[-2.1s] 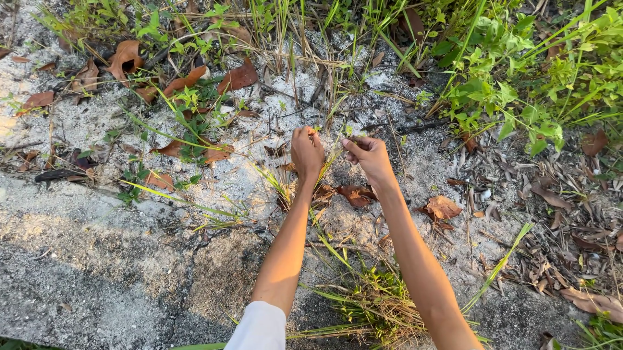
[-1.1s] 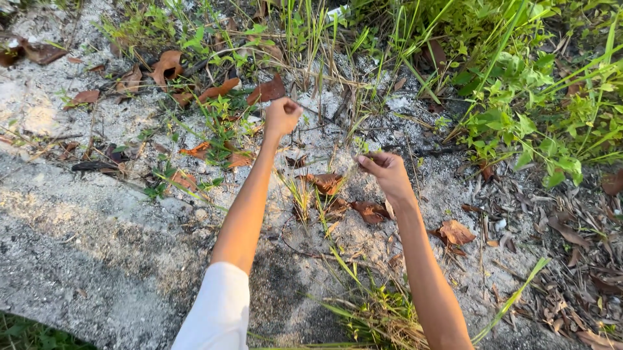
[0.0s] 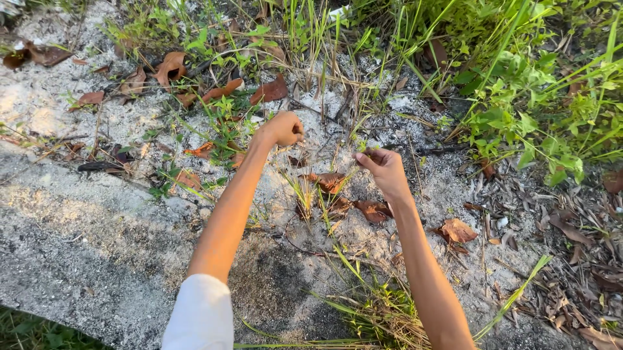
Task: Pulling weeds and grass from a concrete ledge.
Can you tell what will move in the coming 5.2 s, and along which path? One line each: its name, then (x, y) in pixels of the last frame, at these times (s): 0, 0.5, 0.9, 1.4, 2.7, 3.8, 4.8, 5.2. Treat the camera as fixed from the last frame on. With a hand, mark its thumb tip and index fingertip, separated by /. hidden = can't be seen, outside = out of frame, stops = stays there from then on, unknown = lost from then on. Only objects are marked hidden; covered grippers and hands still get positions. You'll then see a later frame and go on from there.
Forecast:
pile of pulled grass and weeds: (391, 319) (391, 319) (391, 319) (399, 339) outside stops
bunch of small green sprigs: (363, 149) (335, 216) (356, 285) outside hidden hidden hidden hidden
tiny weed seedling: (303, 141) (326, 219) (348, 293) hidden hidden hidden hidden hidden
thin green grass shoot: hidden hidden hidden hidden (254, 159) (275, 155) (399, 339) hidden
left hand: (296, 139)/(299, 138) (326, 220)/(325, 215) (347, 295)/(348, 285) outside/(376, 343) (260, 258)/(235, 241) (261, 253)/(238, 237) (269, 273)/(247, 256) (282, 280)/(255, 258)
right hand: (359, 156)/(356, 155) (340, 224)/(338, 217) (359, 293)/(361, 290) outside (256, 177)/(256, 162) (274, 170)/(273, 177) (392, 334)/(397, 333) (308, 261)/(310, 252)

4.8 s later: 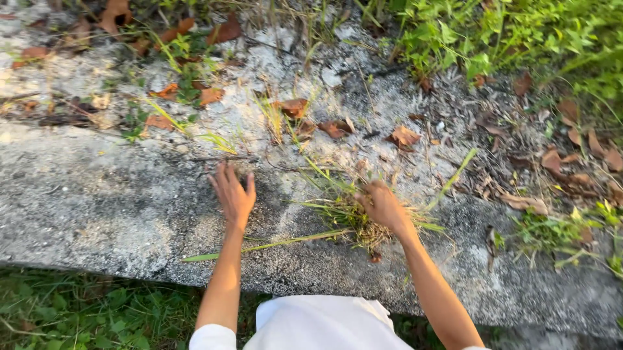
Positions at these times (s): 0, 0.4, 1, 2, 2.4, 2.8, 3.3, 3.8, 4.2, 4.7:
small grass sprig: (226, 146) (226, 146) (238, 139) (318, 151) (360, 186) hidden hidden hidden hidden hidden
small green grass tuft: (221, 144) (221, 144) (221, 144) (221, 144) (221, 144) (221, 144) (235, 127) (308, 124) (346, 150) hidden
left hand: (253, 173)/(231, 163) (265, 177)/(239, 165) (264, 177)/(238, 166) (269, 179)/(244, 166) (268, 178)/(241, 168) (272, 179)/(242, 169) (270, 185)/(238, 164) (271, 177)/(244, 170) stops
right hand: (357, 192)/(361, 195) (285, 152)/(286, 148) (242, 140)/(242, 150) (319, 153)/(319, 166) (360, 185)/(361, 184) (264, 165)/(265, 157) (231, 139)/(234, 148) (307, 136)/(307, 151) (348, 165)/(341, 175) (287, 176)/(302, 141)

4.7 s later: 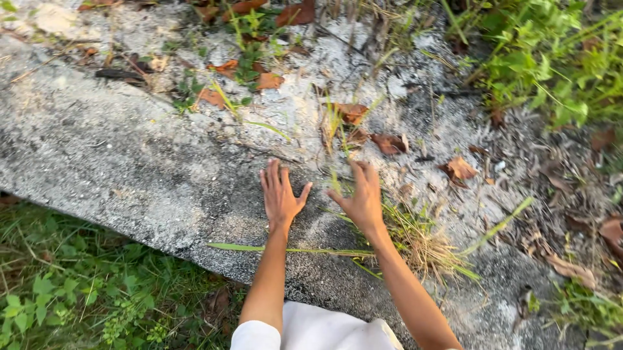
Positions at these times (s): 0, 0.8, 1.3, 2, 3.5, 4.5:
right hand: (330, 191)/(356, 158) (287, 128)/(287, 138) (294, 117)/(290, 134) (290, 108)/(293, 124) (299, 141)/(302, 141) (293, 127)/(308, 137)

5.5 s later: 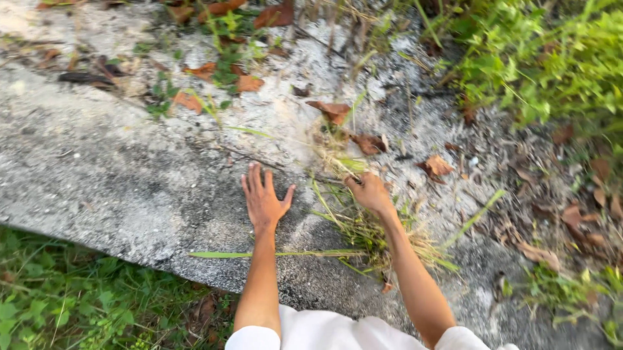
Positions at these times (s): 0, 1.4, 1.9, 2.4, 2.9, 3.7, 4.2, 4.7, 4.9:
yellow-green grass clump with long runner: (341, 163) (428, 284) (385, 254) hidden hidden hidden hidden hidden hidden
long-bladed grass sprig: (211, 110) (211, 110) (211, 110) (211, 110) (196, 104) (294, 170) (364, 232) (389, 256) (431, 270)
left hand: (293, 186)/(269, 171) (381, 299)/(374, 238) (315, 256)/(312, 250) (227, 136)/(208, 124) (201, 107)/(205, 105) (296, 166)/(299, 182) (347, 209)/(353, 236) (364, 236)/(363, 241) (350, 235)/(343, 230)
right hand: (346, 180)/(363, 191) (479, 293)/(480, 299) (443, 263)/(465, 248) (390, 256)/(425, 215) (391, 221)/(425, 197) (371, 227)/(383, 211) (369, 257)/(367, 251) (418, 269)/(413, 280) (466, 286)/(458, 285)

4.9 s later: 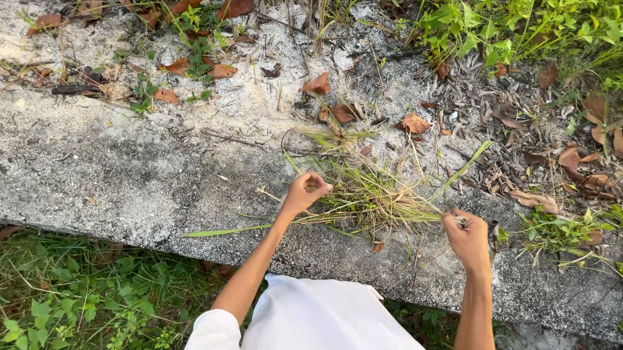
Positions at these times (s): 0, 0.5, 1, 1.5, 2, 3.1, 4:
long grass stalks with roots: hidden (320, 125) (286, 114) (278, 118) (276, 128) (418, 109) (348, 211)
left hand: (329, 188)/(324, 186) (300, 139)/(289, 128) (290, 120)/(295, 134) (278, 121)/(285, 136) (270, 129)/(277, 141) (420, 103)/(403, 141) (318, 206)/(297, 192)
right hand: (446, 216)/(439, 218) (379, 200)/(383, 194) (349, 169)/(347, 169) (332, 170)/(332, 172) (308, 163)/(308, 161) (410, 161)/(417, 149) (397, 250)/(398, 219)

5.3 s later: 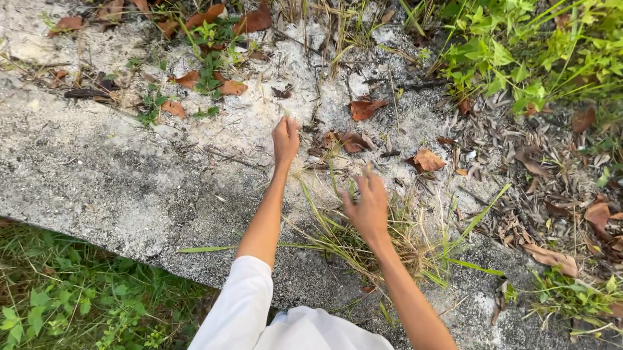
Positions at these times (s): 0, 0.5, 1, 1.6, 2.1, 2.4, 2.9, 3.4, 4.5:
pile of pulled grass and weeds: (382, 238) (382, 238) (382, 238) (382, 238) (382, 238) (382, 238) (378, 231) (387, 246) (375, 276)
left hand: (292, 117)/(296, 123) (326, 155)/(315, 150) (357, 185)/(360, 181) (352, 128)/(351, 140) (350, 138)/(353, 148) (380, 154)/(374, 169) (332, 164)/(330, 162) (362, 268)/(380, 235) (370, 253)/(373, 208)
right hand: (337, 191)/(354, 176) (363, 171)/(364, 183) (430, 213)/(426, 226) (402, 204)/(413, 188) (343, 158)/(339, 163) (387, 194)/(394, 200) (386, 236)/(388, 233) (374, 211)/(379, 193) (394, 234)/(400, 227)

